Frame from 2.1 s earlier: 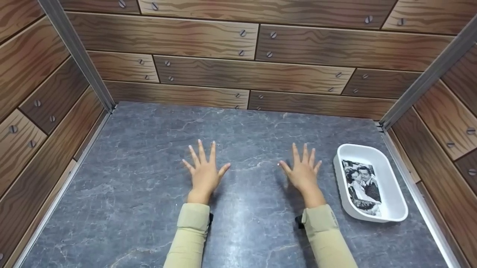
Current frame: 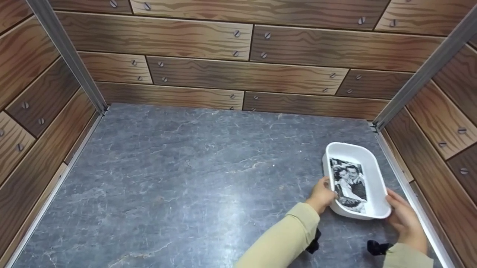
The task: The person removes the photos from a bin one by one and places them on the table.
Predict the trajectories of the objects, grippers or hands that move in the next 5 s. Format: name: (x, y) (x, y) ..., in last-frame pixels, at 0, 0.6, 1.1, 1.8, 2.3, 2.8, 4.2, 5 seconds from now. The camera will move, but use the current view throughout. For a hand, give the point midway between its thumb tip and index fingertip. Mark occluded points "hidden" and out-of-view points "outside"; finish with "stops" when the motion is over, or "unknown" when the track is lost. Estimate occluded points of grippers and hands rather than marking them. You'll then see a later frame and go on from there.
white plastic bin: (356, 181) (308, 168) (263, 169) (250, 179) stops
black-and-white photo of a couple: (348, 180) (303, 168) (262, 169) (250, 178) (249, 177) (243, 176) (263, 147) (286, 142)
black-and-white photo of a group scene: hidden (300, 190) (255, 190) (239, 200) (239, 186) stops
left hand: (338, 190) (290, 177) (246, 177) (231, 185) stops
right hand: (384, 192) (337, 178) (294, 179) (286, 178) (264, 166) (261, 172) (282, 151) (302, 147)

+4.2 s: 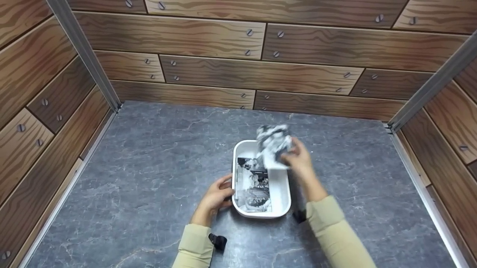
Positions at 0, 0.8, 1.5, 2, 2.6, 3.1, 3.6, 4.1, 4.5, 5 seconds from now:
black-and-white photo of a couple: (274, 147) (297, 142) stops
black-and-white photo of a group scene: (253, 186) (253, 186) (253, 186) (253, 186) (253, 186) (253, 186) (254, 181) (254, 173) (255, 171) (276, 150)
right hand: (293, 151) (313, 147) (317, 142) (327, 133) (277, 167) (270, 175) (269, 175) (269, 175) (270, 174) (291, 158)

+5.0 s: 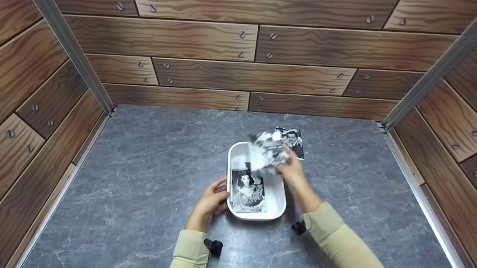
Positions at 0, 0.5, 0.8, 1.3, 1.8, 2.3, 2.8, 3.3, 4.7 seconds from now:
black-and-white photo of a group scene: (268, 153) (313, 134) (328, 144) (321, 148) stops
black-and-white photo of a woman: (249, 191) (249, 191) (249, 191) (249, 191) (249, 191) (249, 191) (249, 191) (249, 191) (275, 158)
right hand: (286, 159) (329, 142) (343, 149) (338, 158) (335, 157) (325, 142) (273, 171) (264, 185) (294, 167)

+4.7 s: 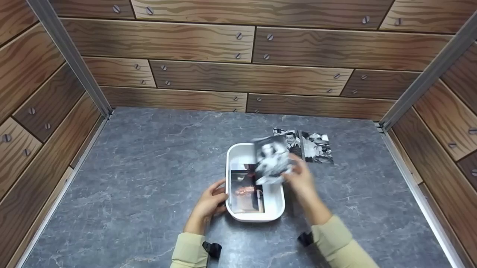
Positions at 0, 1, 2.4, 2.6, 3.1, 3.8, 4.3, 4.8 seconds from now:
black-and-white photo of a woman: (273, 159) (350, 152) (346, 153) stops
color photo of a fiery scene: (245, 191) (245, 191) (245, 191) (245, 191) (245, 191) (244, 191) (245, 189) (247, 181)
right hand: (293, 168) (365, 162) (326, 142) (296, 154) (263, 185) (261, 190) (264, 188) (267, 184)

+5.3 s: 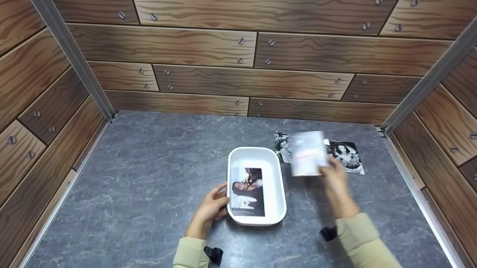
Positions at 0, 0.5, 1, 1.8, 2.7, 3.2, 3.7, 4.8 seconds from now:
color photo of a fiery scene: (309, 153) hidden hidden (381, 175) stops

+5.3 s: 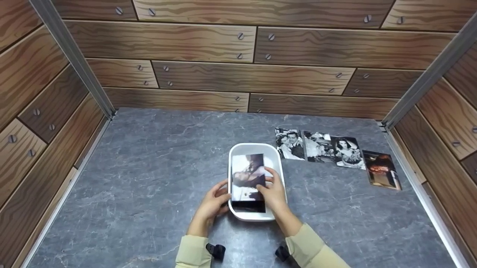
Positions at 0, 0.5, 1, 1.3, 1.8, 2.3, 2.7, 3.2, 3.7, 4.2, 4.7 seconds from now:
color photo of a man in a suit: (248, 178) (309, 169) (304, 184) (301, 186) stops
right hand: (269, 179) (325, 178) (322, 188) (317, 188) (318, 187) (313, 167) (280, 170) (265, 183) (261, 187) (264, 185) (265, 184)

